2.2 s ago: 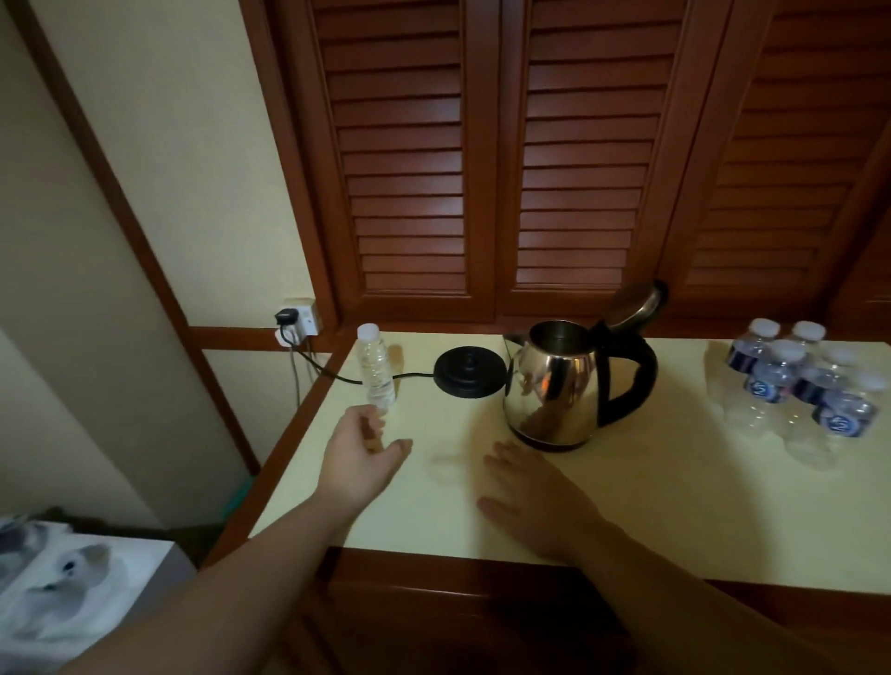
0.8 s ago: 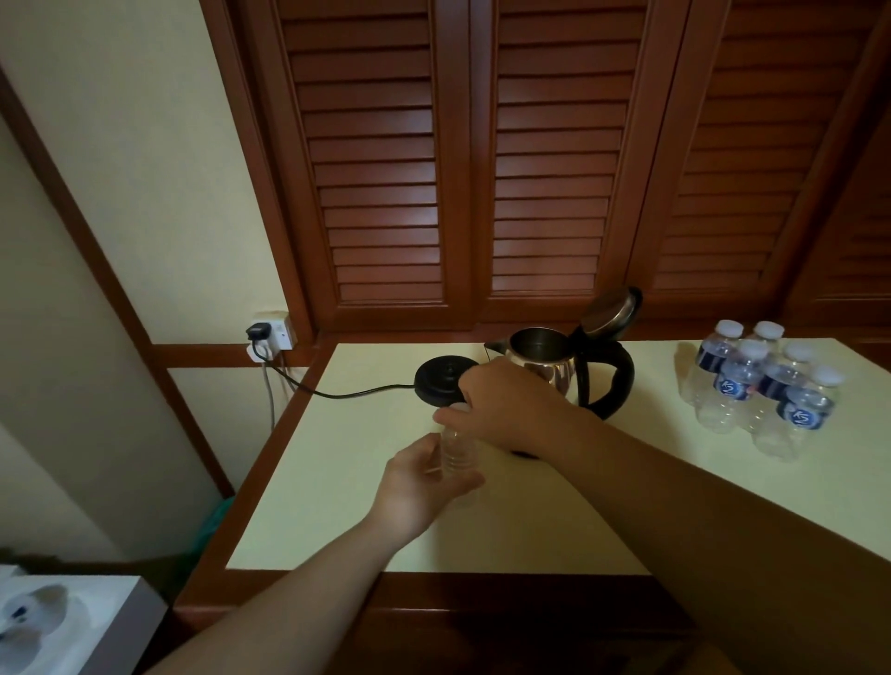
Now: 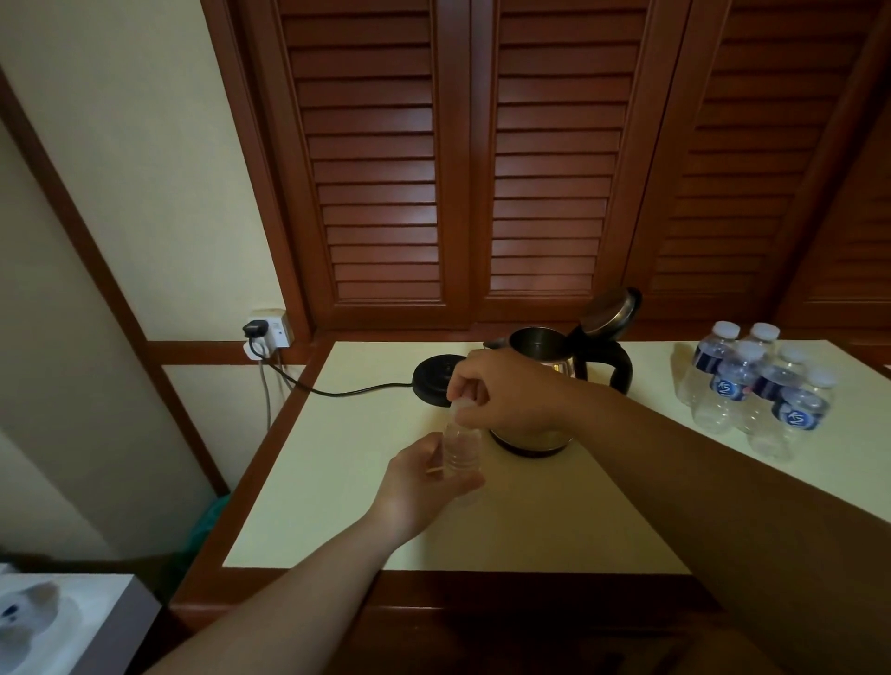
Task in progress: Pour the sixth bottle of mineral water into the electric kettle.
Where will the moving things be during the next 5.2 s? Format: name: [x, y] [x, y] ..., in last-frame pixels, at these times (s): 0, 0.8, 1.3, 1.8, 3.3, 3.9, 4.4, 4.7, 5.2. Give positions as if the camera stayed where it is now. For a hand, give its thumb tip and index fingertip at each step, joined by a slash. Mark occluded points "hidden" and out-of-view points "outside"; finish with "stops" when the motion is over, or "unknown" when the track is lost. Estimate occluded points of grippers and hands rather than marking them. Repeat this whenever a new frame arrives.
clear unlabeled water bottle: [461, 451] [458, 409] [476, 323] [476, 320] [488, 305] [489, 304] [498, 302] [502, 306] [490, 311]
left hand: [478, 479]/[462, 465] [482, 433]/[463, 407] [487, 353]/[475, 317] [469, 346]/[474, 311] [478, 325]/[490, 280] [477, 321]/[495, 277] [487, 320]/[497, 278] [494, 321]/[496, 291] [489, 330]/[473, 300]
right hand: [457, 410]/[450, 401] [557, 471]/[572, 454] [574, 482]/[592, 439] [577, 478]/[591, 442] stops

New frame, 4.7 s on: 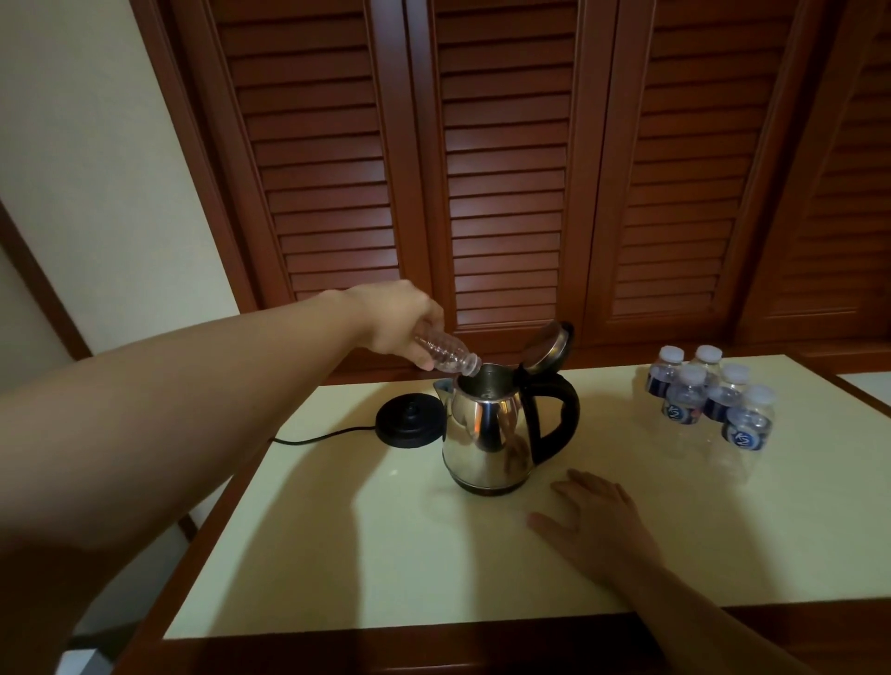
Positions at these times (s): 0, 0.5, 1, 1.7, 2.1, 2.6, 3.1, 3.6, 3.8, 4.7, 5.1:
clear unlabeled water bottle: [440, 348] [429, 353] [412, 424] [432, 470] [453, 478] [495, 478] [583, 476] [686, 455] [703, 448] [701, 432] [701, 432]
white bottle cap: hidden hidden hidden [471, 458] [486, 471] [539, 474] [627, 456] [695, 417] [711, 412] [715, 397] [715, 397]
left hand: [434, 363]/[438, 332] [431, 372]/[416, 343] [421, 456]/[409, 419] [434, 511]/[431, 461] [450, 517]/[453, 474] [500, 514]/[503, 464] [603, 512]/[585, 460] [716, 481]/[683, 456] [740, 469]/[708, 439] [667, 526]/[656, 507] [562, 568]/[545, 529]
right hand: [533, 514]/[550, 479] [534, 514]/[551, 479] [507, 523]/[523, 498] [477, 458]/[475, 449] [489, 473]/[482, 456] [533, 477]/[536, 469] [640, 482]/[671, 503] [757, 503]/[777, 478] [759, 502]/[777, 475] [762, 506]/[778, 509] [632, 500]/[629, 477]

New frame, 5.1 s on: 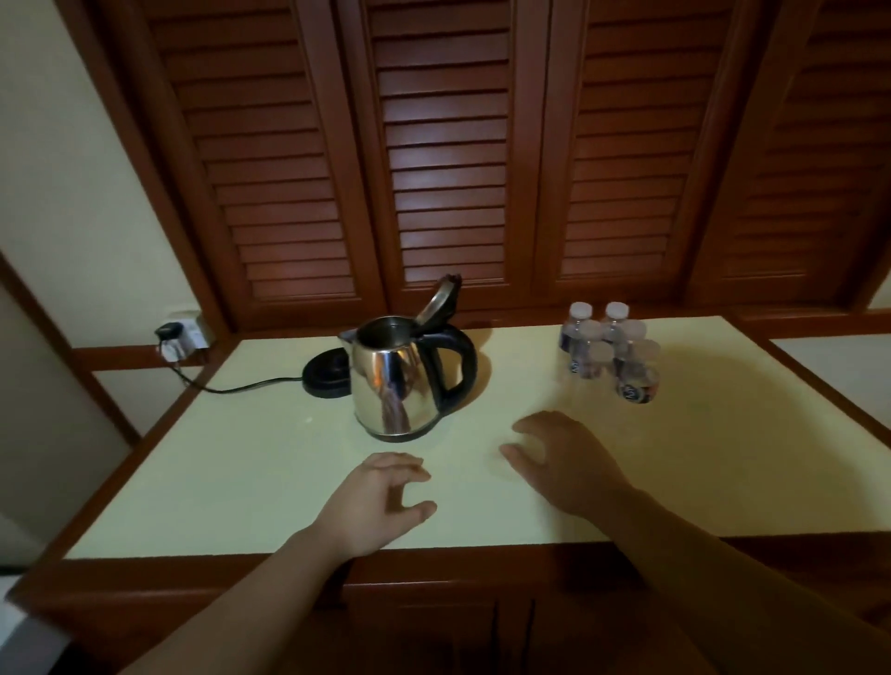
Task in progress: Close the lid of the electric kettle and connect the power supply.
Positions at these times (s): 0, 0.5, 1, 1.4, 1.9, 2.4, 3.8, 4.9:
steel electric kettle with black handle and lid: [394, 380] [383, 378] [377, 379] [373, 379] [373, 375] [379, 369] [309, 329] [280, 348]
left hand: [434, 506]/[432, 473] [336, 507]/[354, 458] [304, 489]/[331, 435] [316, 483]/[323, 418] [367, 390]/[362, 350] [378, 395]/[362, 344] [311, 344]/[293, 300] [283, 366]/[248, 316]
right hand: [504, 446]/[513, 426] [414, 309]/[429, 283] [360, 332]/[376, 312] [359, 336]/[382, 305] [406, 377]/[445, 312] [407, 373]/[466, 315] [337, 324]/[387, 282] [325, 341]/[346, 291]

